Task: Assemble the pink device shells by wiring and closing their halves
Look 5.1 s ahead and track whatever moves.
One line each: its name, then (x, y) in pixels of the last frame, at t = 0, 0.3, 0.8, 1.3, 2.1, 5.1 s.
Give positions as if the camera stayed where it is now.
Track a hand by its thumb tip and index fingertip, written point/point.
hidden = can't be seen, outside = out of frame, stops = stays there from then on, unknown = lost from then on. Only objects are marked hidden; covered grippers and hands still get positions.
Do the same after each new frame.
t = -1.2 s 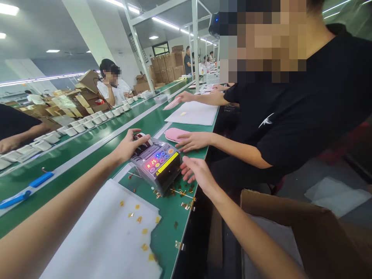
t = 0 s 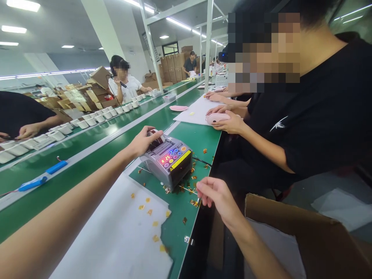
right hand: (196, 185)/(199, 193) (191, 215)/(198, 227) (208, 214)/(219, 229) (196, 139)/(203, 153) (178, 147)/(174, 143) (142, 261)/(153, 246)

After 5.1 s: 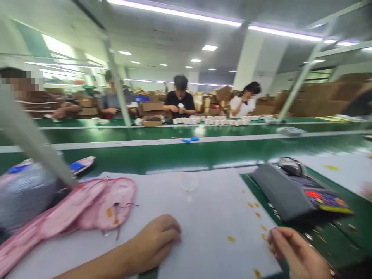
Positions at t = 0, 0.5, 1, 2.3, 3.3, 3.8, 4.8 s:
pink base shell with battery and circuit board: (78, 166) (78, 166) (75, 167) hidden (175, 245) (177, 239) (177, 239)
pink cover shell with wires and yellow tape: (116, 203) (116, 203) (109, 210) (210, 215) (187, 243) (166, 226) (164, 211)
left hand: (168, 240)/(178, 247) (119, 168)/(124, 164) (100, 154)/(96, 151) unknown
right hand: (267, 231)/(266, 232) (166, 219)/(160, 215) (111, 205)/(123, 197) (212, 202)/(205, 200) (190, 218)/(180, 217) (175, 204)/(175, 205) (161, 209)/(167, 209)

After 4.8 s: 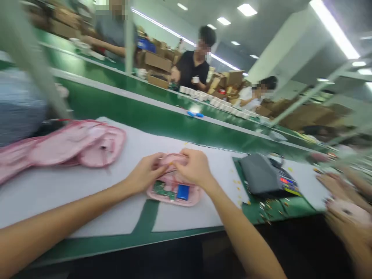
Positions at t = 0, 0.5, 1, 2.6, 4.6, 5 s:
pink cover shell with wires and yellow tape: (173, 164) (178, 165) (182, 166) hidden hidden (171, 161)
small piece of yellow tape: hidden hidden hidden hidden (265, 184) (155, 163)
right hand: (170, 162)/(175, 164) (297, 196)/(284, 200) (265, 185)/(263, 188) (298, 182)/(290, 184) (270, 184)/(261, 189) (160, 169)/(157, 176)

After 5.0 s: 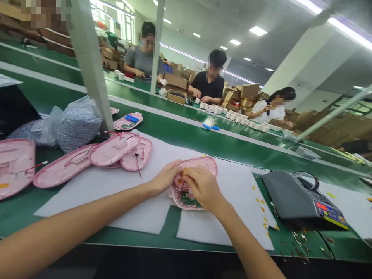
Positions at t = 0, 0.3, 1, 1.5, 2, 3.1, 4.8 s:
pink base shell with battery and circuit board: (191, 198) (191, 198) (191, 198) (191, 198) (191, 198) (185, 191) (227, 146)
pink cover shell with wires and yellow tape: (196, 170) (190, 167) (187, 168) (191, 169) (197, 175) (191, 180) (227, 143)
pink base shell with battery and circuit board: (128, 121) (128, 121) (128, 121) (128, 121) (128, 121) (145, 125) (195, 188)
left hand: (185, 168)/(186, 169) (181, 165)/(185, 165) (181, 163)/(190, 164) (180, 166)/(189, 165) (186, 179)/(190, 166) (158, 121)/(154, 117) unknown
right hand: (189, 177)/(185, 184) (190, 179)/(189, 185) (181, 177)/(180, 184) (183, 175)/(195, 186) (211, 170)/(217, 170) (195, 190)/(191, 163) (350, 211)/(338, 213)

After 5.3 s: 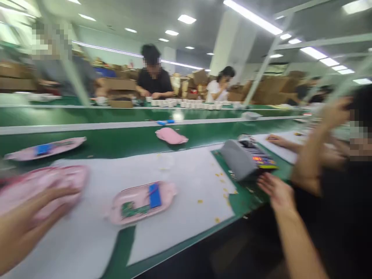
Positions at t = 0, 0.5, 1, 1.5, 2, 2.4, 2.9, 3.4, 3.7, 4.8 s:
pink base shell with battery and circuit board: (141, 202) (141, 202) (141, 202) (145, 205) (159, 203) stops
pink cover shell with wires: (41, 190) (14, 204) (32, 186) (172, 180) (139, 185) (135, 192) (129, 194) stops
small piece of yellow tape: hidden (206, 176) (165, 167) (171, 155) (136, 156) (131, 160) (122, 167) (124, 184) (124, 188) hidden
right hand: (263, 173)/(263, 176) (206, 186)/(206, 180) (163, 184)/(167, 172) (174, 169)/(171, 159) (147, 171)/(138, 160) (142, 176)/(134, 164) (128, 185)/(126, 170) (123, 181)/(130, 185) (124, 186)/(129, 190) (130, 181)/(143, 175)

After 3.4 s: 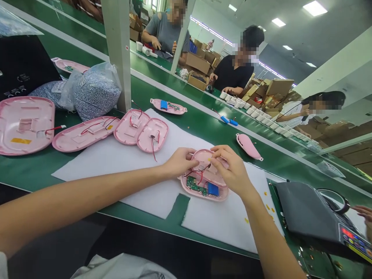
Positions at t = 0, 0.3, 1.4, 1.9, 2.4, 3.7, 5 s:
pink base shell with battery and circuit board: (203, 186) (203, 186) (203, 186) (203, 186) (192, 186) (271, 142) (271, 142)
pink cover shell with wires: (208, 167) (205, 166) (207, 166) (209, 171) (198, 181) (269, 139) (269, 139)
pink base shell with battery and circuit board: (169, 106) (169, 106) (169, 106) (169, 106) (169, 106) hidden (213, 182)
pink cover shell with wires: (153, 135) (153, 135) (153, 135) (153, 135) (153, 135) (186, 150) (232, 184)
left hand: (198, 165)/(203, 160) (198, 163)/(203, 159) (196, 163)/(200, 160) (198, 172)/(204, 168) (174, 161)/(189, 154) (184, 115)/(182, 115) (205, 164)/(206, 168)
right hand: (213, 157)/(212, 162) (206, 160)/(205, 165) (205, 158)/(218, 160) (216, 172)/(218, 170) (200, 194)/(197, 164) unknown

